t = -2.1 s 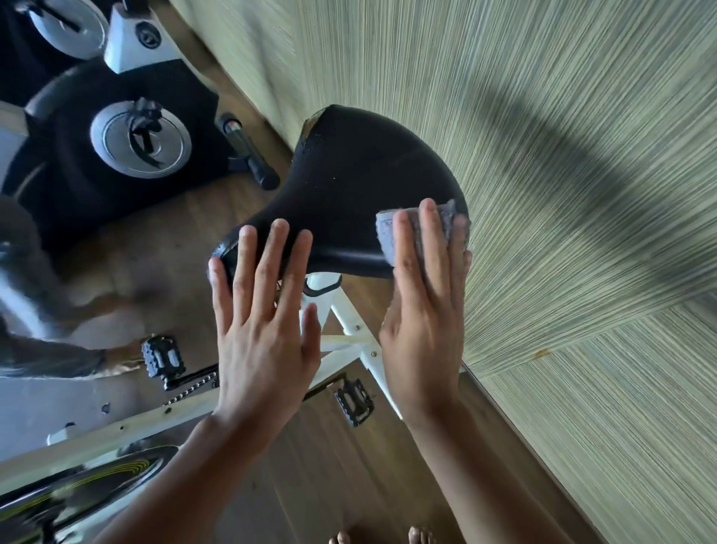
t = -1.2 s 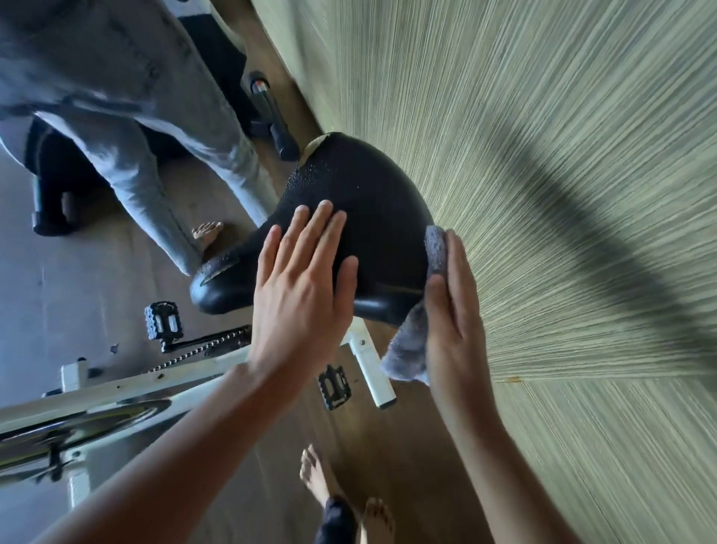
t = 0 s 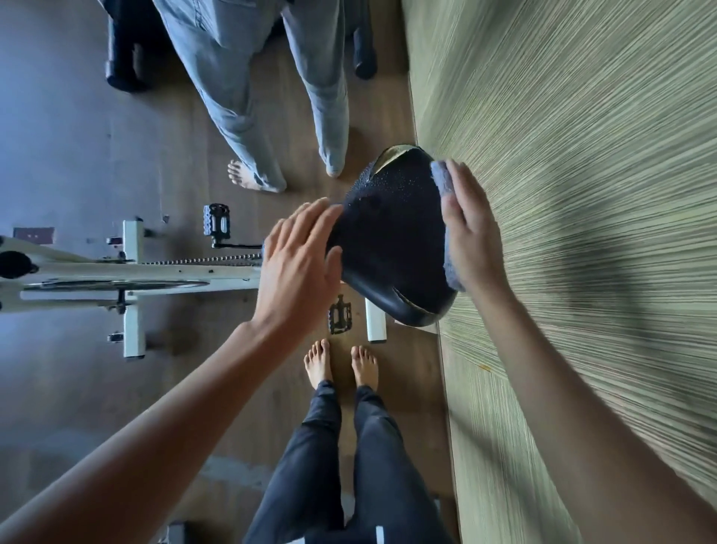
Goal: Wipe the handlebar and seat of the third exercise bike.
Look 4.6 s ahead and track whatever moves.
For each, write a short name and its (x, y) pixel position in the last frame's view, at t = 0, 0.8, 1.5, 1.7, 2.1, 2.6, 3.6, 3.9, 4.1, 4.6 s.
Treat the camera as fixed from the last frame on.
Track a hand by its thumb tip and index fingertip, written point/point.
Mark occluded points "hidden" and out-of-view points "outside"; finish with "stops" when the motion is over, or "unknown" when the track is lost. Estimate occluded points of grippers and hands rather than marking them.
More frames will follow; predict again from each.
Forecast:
gray cleaning cloth: (448, 224) (421, 234) (406, 183) (413, 248) (405, 233) (385, 211) (349, 235) (350, 231) (378, 209) (391, 169)
left hand: (331, 249)/(330, 206) (305, 267)/(305, 221) (305, 266)/(304, 223) (305, 266)/(304, 223) (306, 263)/(303, 219) (426, 224)/(381, 194) (350, 198)/(338, 202) (363, 201)/(338, 203) (398, 174)/(369, 161) (444, 99)/(415, 166)
right hand: (447, 196)/(447, 166) (410, 256)/(402, 220) (403, 210)/(386, 179) (404, 261)/(369, 241) (384, 253)/(364, 216) (441, 188)/(436, 165) (416, 194)/(433, 170) (415, 199)/(436, 170) (421, 198)/(439, 170) (441, 196)/(446, 173)

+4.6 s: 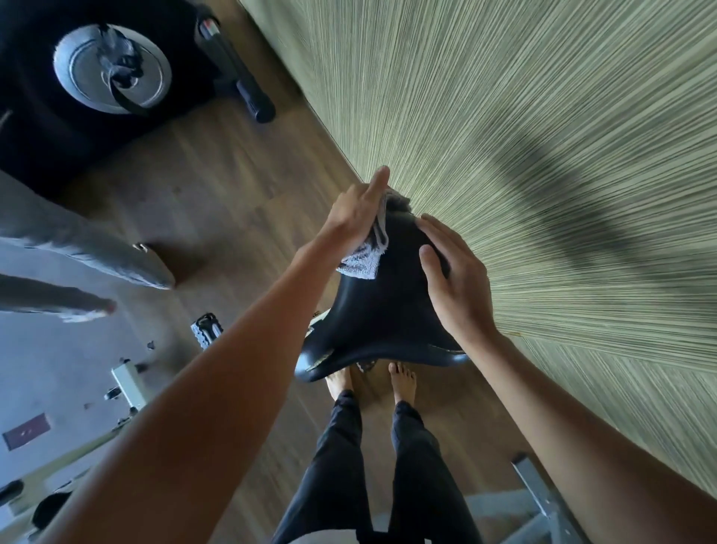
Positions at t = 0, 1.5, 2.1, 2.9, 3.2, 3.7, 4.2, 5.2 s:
gray cleaning cloth: (371, 239) (397, 294) (412, 289) (451, 334) (439, 311) (397, 292) (390, 286) (317, 471)
left hand: (391, 163)/(388, 223) (409, 301)/(383, 266) (351, 337)/(331, 305) (355, 340)/(335, 299) (352, 341)/(334, 298) (339, 360)/(330, 314) (343, 346)/(331, 315) outside
right hand: (429, 244)/(421, 219) (424, 266)/(417, 235) (392, 266)/(401, 223) (469, 317)/(486, 297) (455, 278)/(479, 263) (382, 287)/(375, 248) (380, 307)/(374, 266) (287, 474)/(250, 437)

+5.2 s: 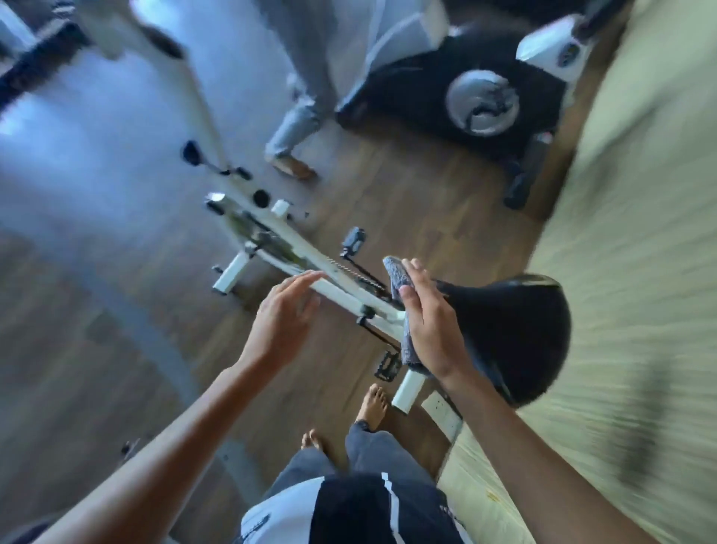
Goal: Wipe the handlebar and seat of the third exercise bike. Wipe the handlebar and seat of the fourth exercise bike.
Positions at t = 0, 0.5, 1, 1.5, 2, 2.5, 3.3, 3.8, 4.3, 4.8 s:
gray cleaning cloth: (406, 308) (43, 512) outside outside outside outside outside outside outside outside
left hand: (312, 301)/(321, 276) outside outside outside outside outside outside outside outside outside
right hand: (403, 288)/(405, 261) outside outside outside outside outside outside outside outside outside

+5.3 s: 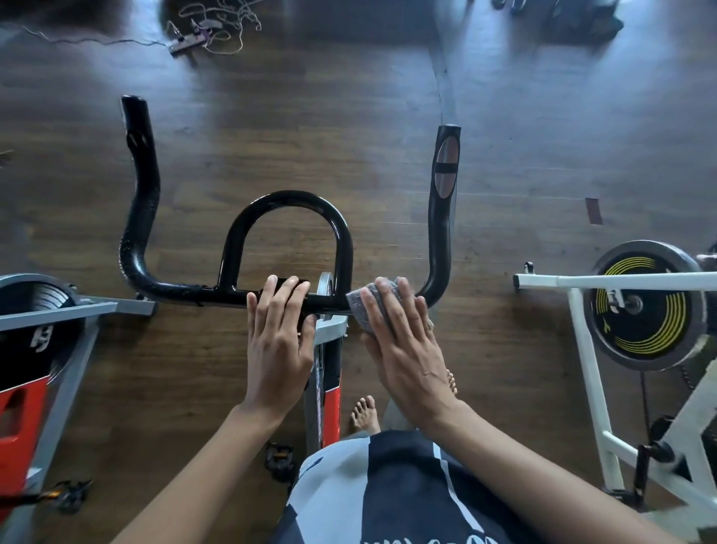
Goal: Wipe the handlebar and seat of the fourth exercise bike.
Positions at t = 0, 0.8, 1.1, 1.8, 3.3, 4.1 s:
gray cleaning cloth: (375, 306) (345, 301) (393, 303) (419, 292) (446, 177) (445, 241)
left hand: (306, 314)/(301, 283) (300, 314)/(298, 283) (295, 317)/(298, 283) (359, 325)/(349, 289) (429, 176)/(438, 160) (451, 286)/(436, 264)
right hand: (369, 327)/(370, 288) (364, 319)/(329, 284) (421, 320)/(395, 285) (412, 310)/(409, 281) (452, 193)/(445, 172) (454, 254)/(432, 228)

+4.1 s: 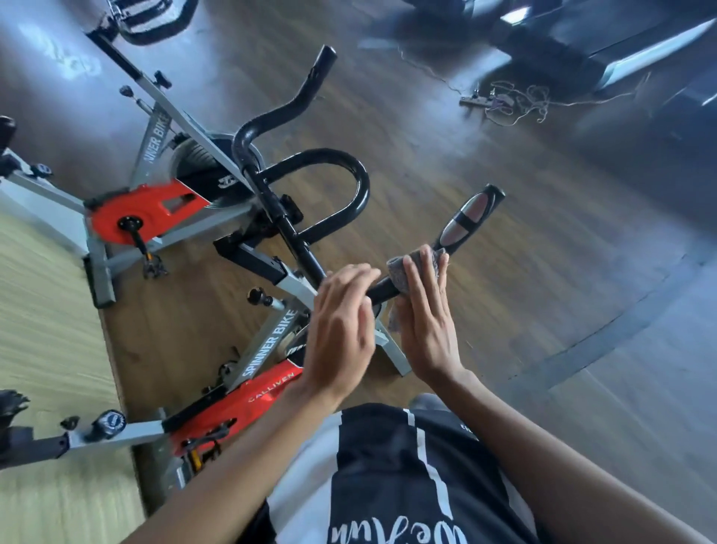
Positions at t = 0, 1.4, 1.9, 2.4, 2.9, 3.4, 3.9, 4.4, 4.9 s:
gray cleaning cloth: (411, 277) (377, 288) (343, 295) (314, 269) (321, 274) (346, 288) (384, 286) (382, 299) (374, 288)
left hand: (361, 294)/(370, 269) (382, 300)/(377, 271) (352, 301)/(345, 269) (320, 285)/(326, 251) (329, 296)/(336, 261) (366, 305)/(355, 271) (405, 283)/(380, 265) (357, 302)/(350, 269) (327, 313)/(329, 270)
right hand: (406, 292)/(413, 258) (429, 259)/(416, 238) (392, 274)/(378, 264) (383, 263)/(372, 267) (377, 261)/(370, 270) (386, 278)/(376, 271) (426, 281)/(406, 257) (394, 303)/(380, 268) (360, 296)/(375, 265)

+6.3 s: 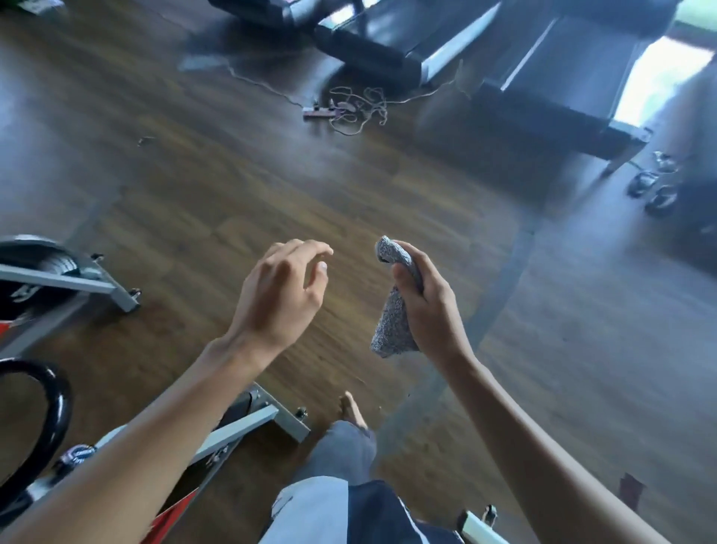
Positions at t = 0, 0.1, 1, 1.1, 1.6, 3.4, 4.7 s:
gray cleaning cloth: (395, 303) (355, 269) (82, 367) (104, 375) (167, 419) outside (181, 399)
left hand: (313, 261)/(323, 249) (282, 239)/(290, 229) (6, 470)/outside (48, 480)/(41, 498) (178, 438)/(149, 464) outside (148, 490)/(133, 479)
right hand: (387, 265)/(380, 244) (349, 239)/(340, 219) (38, 389)/(9, 414) (51, 405)/(31, 438) (147, 437)/(120, 480) outside (160, 384)/(119, 383)

